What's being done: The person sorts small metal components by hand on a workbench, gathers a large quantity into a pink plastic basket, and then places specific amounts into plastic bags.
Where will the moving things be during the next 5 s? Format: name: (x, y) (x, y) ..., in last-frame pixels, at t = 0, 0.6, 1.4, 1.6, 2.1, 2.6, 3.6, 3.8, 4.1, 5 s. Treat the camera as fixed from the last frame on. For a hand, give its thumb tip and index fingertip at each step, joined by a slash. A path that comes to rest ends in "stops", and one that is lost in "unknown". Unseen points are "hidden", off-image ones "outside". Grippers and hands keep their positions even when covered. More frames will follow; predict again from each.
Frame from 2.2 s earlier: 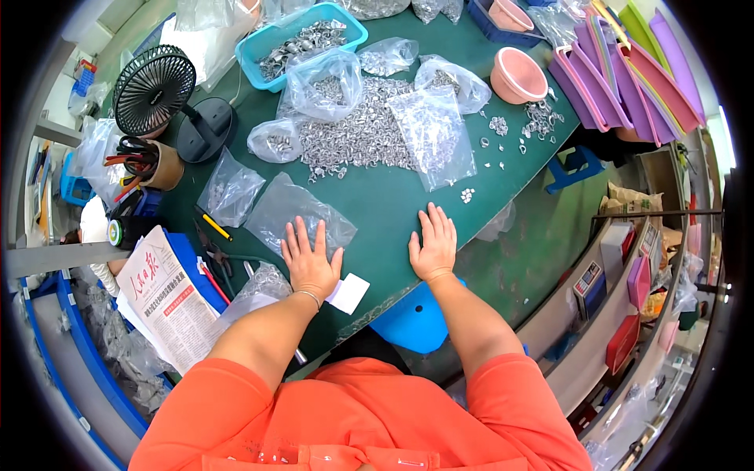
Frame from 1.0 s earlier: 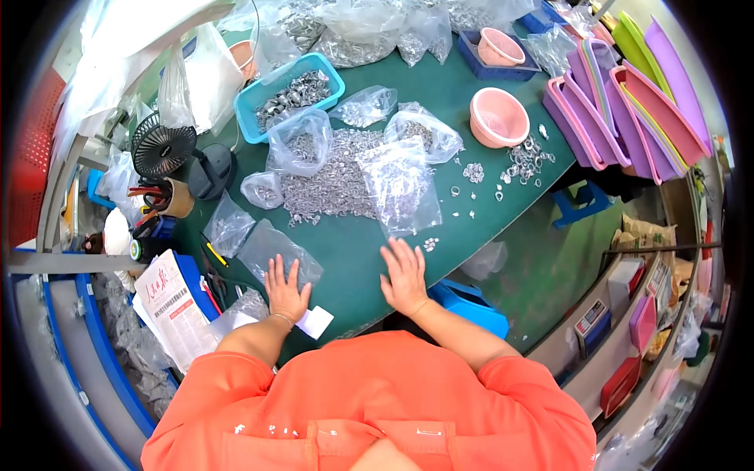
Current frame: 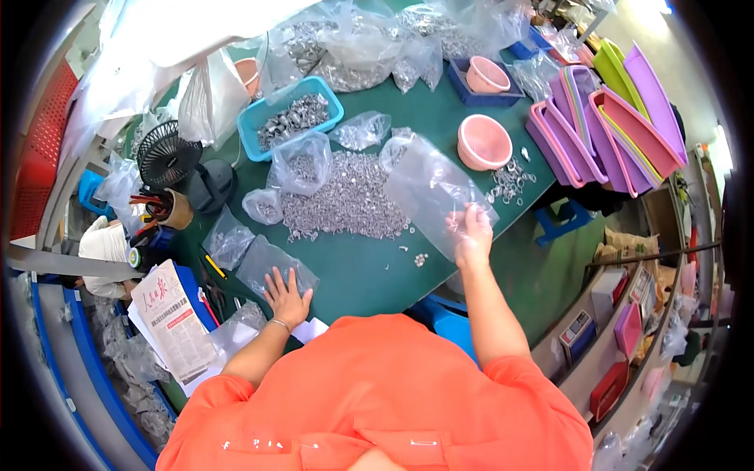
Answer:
empty clear plastic bag: (436, 194) (350, 277) stops
clear bag of small metal parts: (398, 151) (398, 151) (405, 156) (411, 145) (433, 108) (443, 120) stops
left hand: (310, 294)/(290, 270) (297, 293)/(284, 272) (356, 316)/(342, 285) (359, 316)/(344, 286) (360, 317)/(345, 285) (361, 314)/(346, 284) (361, 309)/(350, 286) (362, 312)/(350, 287) (359, 316)/(350, 289) (354, 314)/(350, 290)
right hand: (468, 208)/(462, 206) (365, 257)/(366, 259) (419, 171)/(416, 170) (423, 149)/(423, 151) (444, 77)/(444, 74) (407, 134)/(402, 117) (355, 162)/(354, 140) (368, 195)/(379, 156) (366, 196)/(374, 171) (366, 171)/(366, 173)

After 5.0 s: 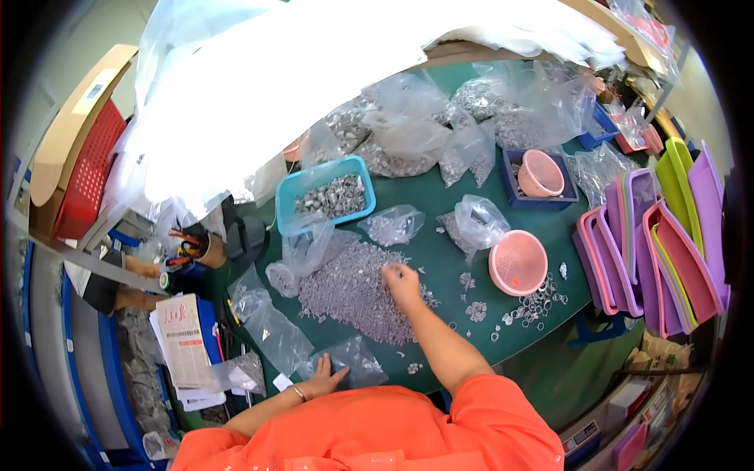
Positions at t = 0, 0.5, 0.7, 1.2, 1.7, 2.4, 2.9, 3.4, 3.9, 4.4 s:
handful of small metal parts: (395, 276) (396, 251) (421, 207) (455, 153) (462, 147) (444, 189) (403, 264) (397, 266) (392, 265) (388, 257)
right hand: (384, 269)/(384, 270) (406, 231)/(395, 228) (437, 192)/(425, 184) (470, 149)/(461, 135) (478, 144)/(469, 129) (460, 179)/(449, 168) (414, 245)/(406, 244) (410, 250)/(397, 244) (401, 247)/(388, 245) (392, 239)/(384, 238)

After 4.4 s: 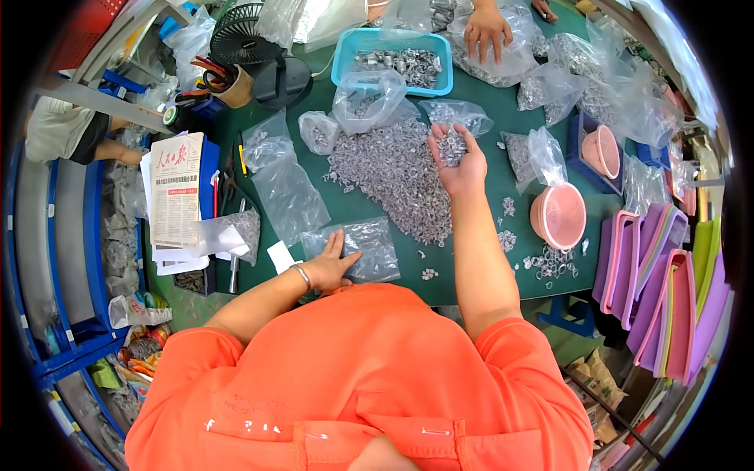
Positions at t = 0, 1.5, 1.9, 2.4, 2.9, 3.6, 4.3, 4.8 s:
handful of small metal parts: (451, 147) (437, 163) hidden hidden hidden hidden hidden hidden
right hand: (464, 132)/(455, 127) (442, 152)/(442, 137) (418, 159)/(412, 151) (461, 154)/(458, 150) (481, 162)/(477, 158) (463, 174)/(465, 173) (463, 192)/(462, 186) (462, 219)/(460, 213)

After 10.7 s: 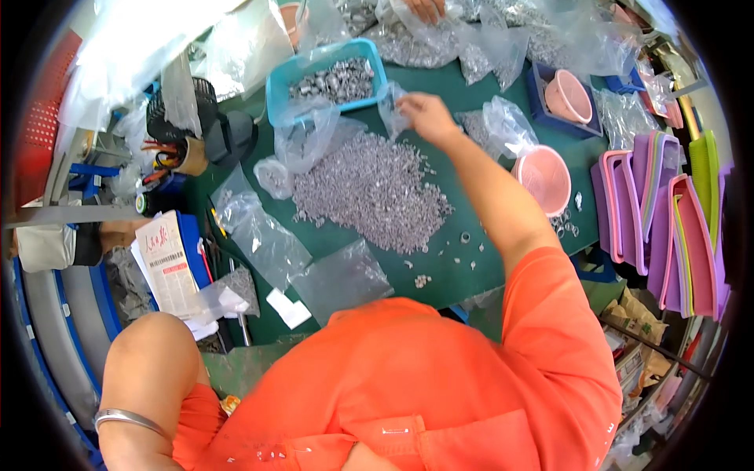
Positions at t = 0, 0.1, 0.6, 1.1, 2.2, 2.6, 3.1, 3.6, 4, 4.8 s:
empty clear plastic bag: (341, 279) (341, 279) (341, 279) (341, 279) (338, 275) (267, 244) (264, 247) (248, 254) stops
small rolled-open bag of metal parts: (273, 177) (273, 177) (274, 175) (267, 161) (259, 177) stops
right hand: (403, 104)/(398, 105) (425, 98)/(418, 96) (455, 220)/(449, 217) (473, 264)/(468, 259) (373, 270)/(380, 250) (399, 236)/(401, 220) (550, 200)/(562, 206) (551, 193)/(563, 194) (639, 211)/(656, 203) (442, 436)/(449, 435)

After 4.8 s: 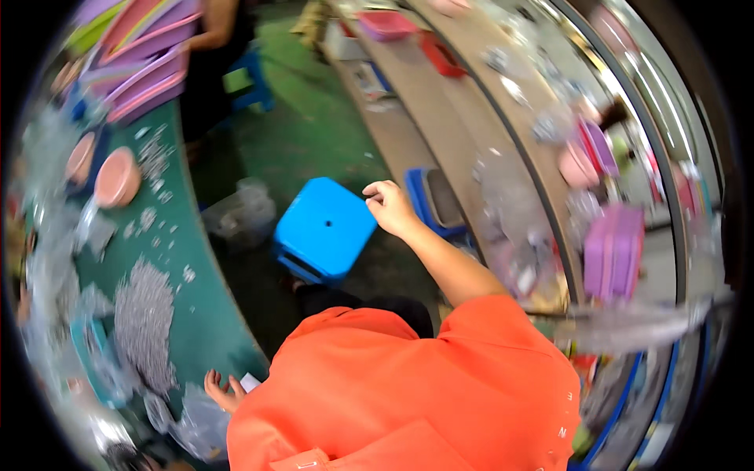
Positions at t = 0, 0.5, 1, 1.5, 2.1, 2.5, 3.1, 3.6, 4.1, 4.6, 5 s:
pink rectangular plastic basket: hidden (645, 255) (645, 248) (665, 264) (448, 251) (262, 322) (223, 396) (170, 401) (213, 405) (200, 415) (187, 400)
clear bag of parts with white label: (254, 451) (254, 451) (254, 451) (254, 451) (254, 451) (254, 451) (254, 451) (254, 451) (265, 457) stops
left hand: (229, 376)/(212, 368) (247, 292)/(237, 272) (303, 262)/(297, 241) (338, 250)/(336, 227) (286, 244)/(322, 235) (252, 362)/(241, 351) (241, 438)/(232, 440) outside outside (222, 412)/(215, 413) (209, 353)/(204, 353)
right hand: (370, 201)/(366, 194) (618, 251)/(633, 246) (622, 269)/(624, 266) (649, 266)/(652, 261) (542, 265)/(539, 260) (349, 270)/(340, 272) (248, 332)/(245, 337) (199, 338)/(202, 356) (247, 356)/(245, 362) (198, 259)/(186, 258) (202, 265)/(194, 277)

